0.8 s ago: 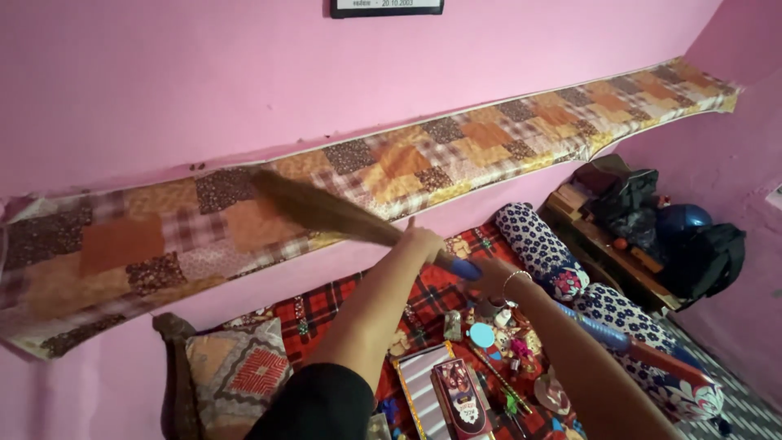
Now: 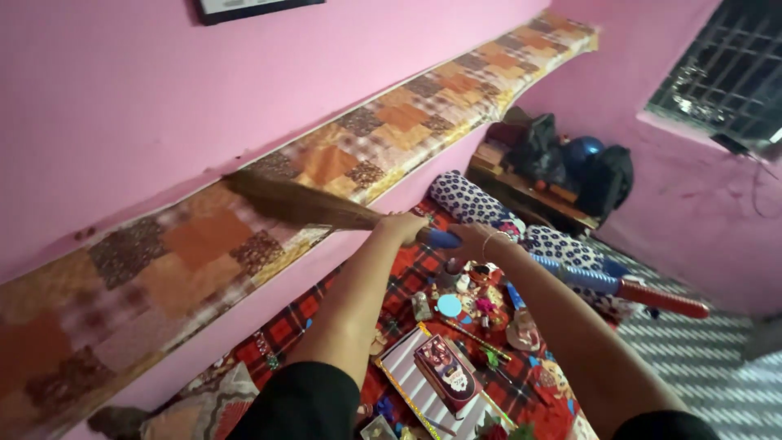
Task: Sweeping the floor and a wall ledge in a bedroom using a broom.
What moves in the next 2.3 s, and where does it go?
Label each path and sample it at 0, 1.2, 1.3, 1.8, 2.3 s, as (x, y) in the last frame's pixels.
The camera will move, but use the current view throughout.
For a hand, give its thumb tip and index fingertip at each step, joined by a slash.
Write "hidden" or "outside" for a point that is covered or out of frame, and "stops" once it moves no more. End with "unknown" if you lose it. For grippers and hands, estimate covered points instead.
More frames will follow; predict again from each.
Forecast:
grass broom with blue and red handle: (440, 240) (418, 256) (419, 254) (432, 237) (449, 199)
left hand: (411, 239)/(422, 229) (388, 257)/(402, 246) (376, 249)/(394, 228) (332, 224)/(308, 193) (336, 247)/(300, 205)
right hand: (442, 254)/(451, 241) (408, 275)/(419, 264) (410, 273)/(423, 263) (426, 253)/(438, 245) (443, 213)/(457, 209)

